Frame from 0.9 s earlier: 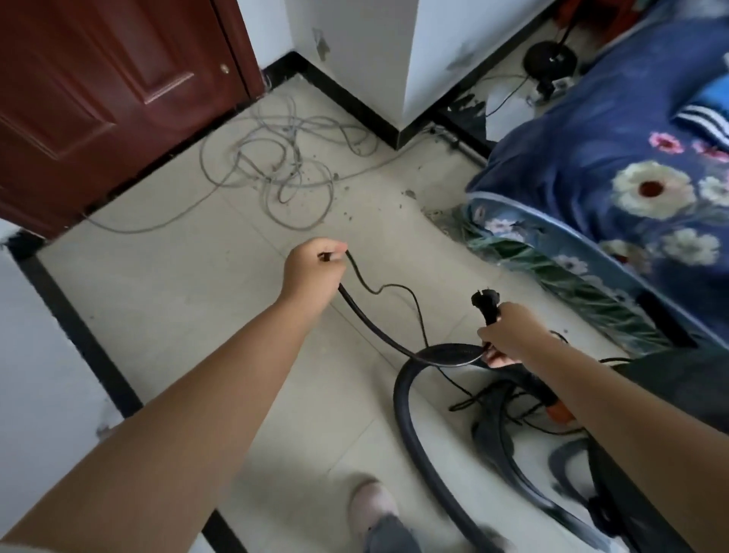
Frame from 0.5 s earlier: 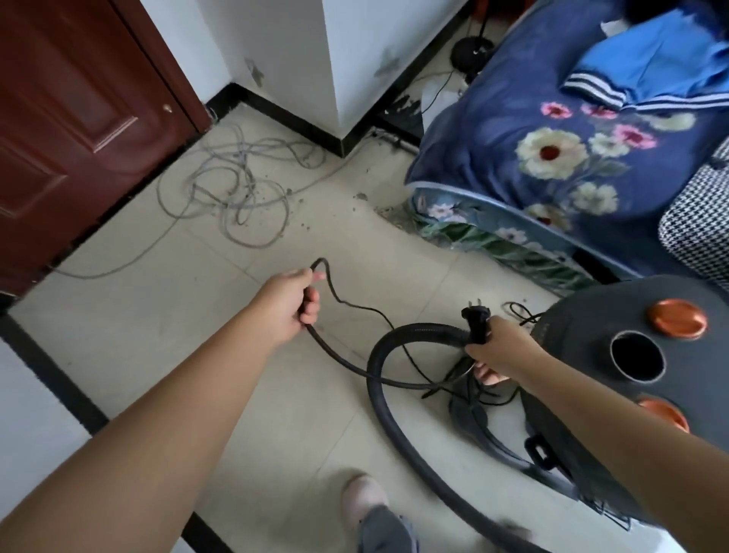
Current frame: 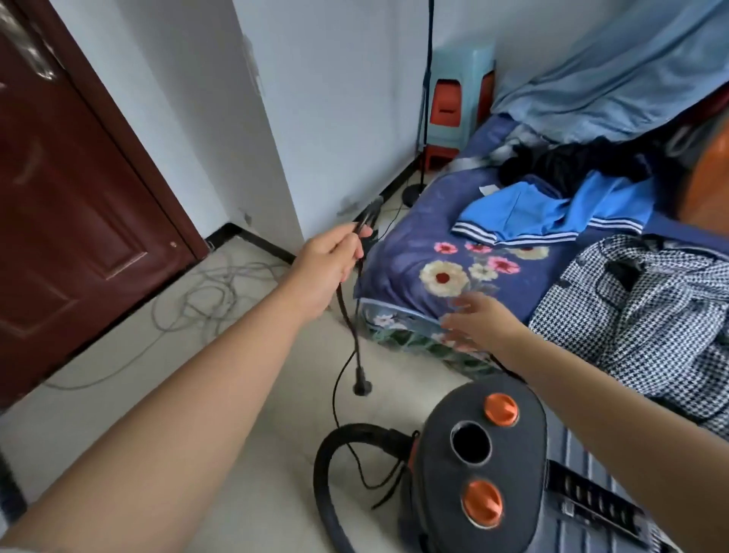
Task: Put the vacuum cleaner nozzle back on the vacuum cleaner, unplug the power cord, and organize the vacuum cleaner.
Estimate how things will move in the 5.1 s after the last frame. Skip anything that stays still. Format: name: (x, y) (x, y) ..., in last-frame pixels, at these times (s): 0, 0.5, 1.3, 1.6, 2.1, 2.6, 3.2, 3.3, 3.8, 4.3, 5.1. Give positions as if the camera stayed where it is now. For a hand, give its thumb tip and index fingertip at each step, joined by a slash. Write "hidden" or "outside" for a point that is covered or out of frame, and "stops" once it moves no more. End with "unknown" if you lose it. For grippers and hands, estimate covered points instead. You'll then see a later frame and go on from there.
black power cord with plug: (362, 245) (433, 215) (571, 358) (568, 403) (548, 406) (475, 480) (511, 447) (507, 453) (508, 547) (509, 532) (489, 539)
left hand: (349, 235)/(368, 232) (406, 221)/(424, 221) (629, 364)/(630, 371) (619, 414)/(612, 422) (673, 442)/(656, 459) (617, 530)/(641, 539) (590, 545)/(604, 547) (587, 544)/(574, 551) outside outside outside
right hand: (443, 321)/(442, 310) (477, 231)/(476, 239) (701, 347)/(715, 347) (726, 409)/outside (699, 421)/(707, 418) (649, 501)/(616, 475) (608, 425)/(569, 404) (610, 439)/(577, 426) (634, 473)/(580, 450) (623, 460)/(617, 466) (621, 475)/(595, 456)

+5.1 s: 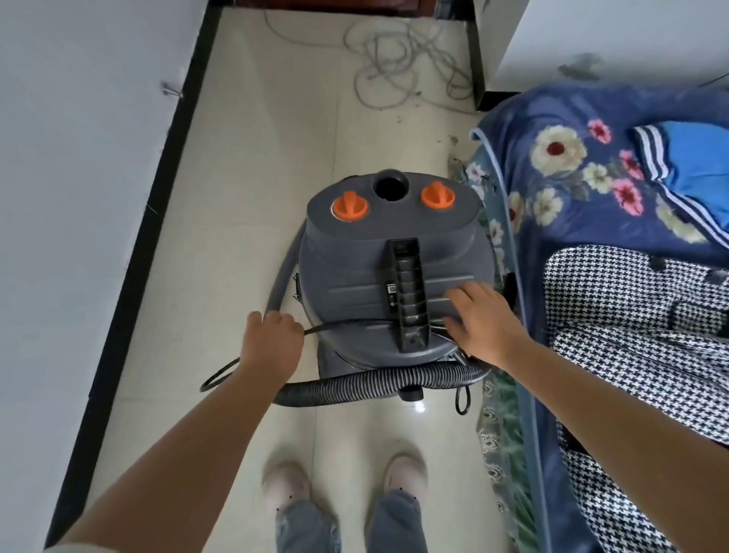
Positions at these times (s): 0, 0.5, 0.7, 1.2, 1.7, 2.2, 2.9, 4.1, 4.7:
black power cord with plug: (353, 323) (332, 344) stops
gray canister vacuum cleaner with hose: (396, 274) (395, 268) (393, 263) (330, 192) (327, 108) (374, 57) (425, 10) outside outside
left hand: (285, 337)/(293, 319) (314, 245)/(303, 221) (322, 218)/(312, 195) (310, 152)/(310, 138) (305, 71)/(299, 79) (364, 26)/(347, 17) outside outside outside
right hand: (450, 326)/(453, 302) (387, 269)/(424, 238) (387, 272)/(412, 241) (339, 248)/(352, 195) (340, 102)/(345, 67) (388, 9)/(397, 6) outside outside outside

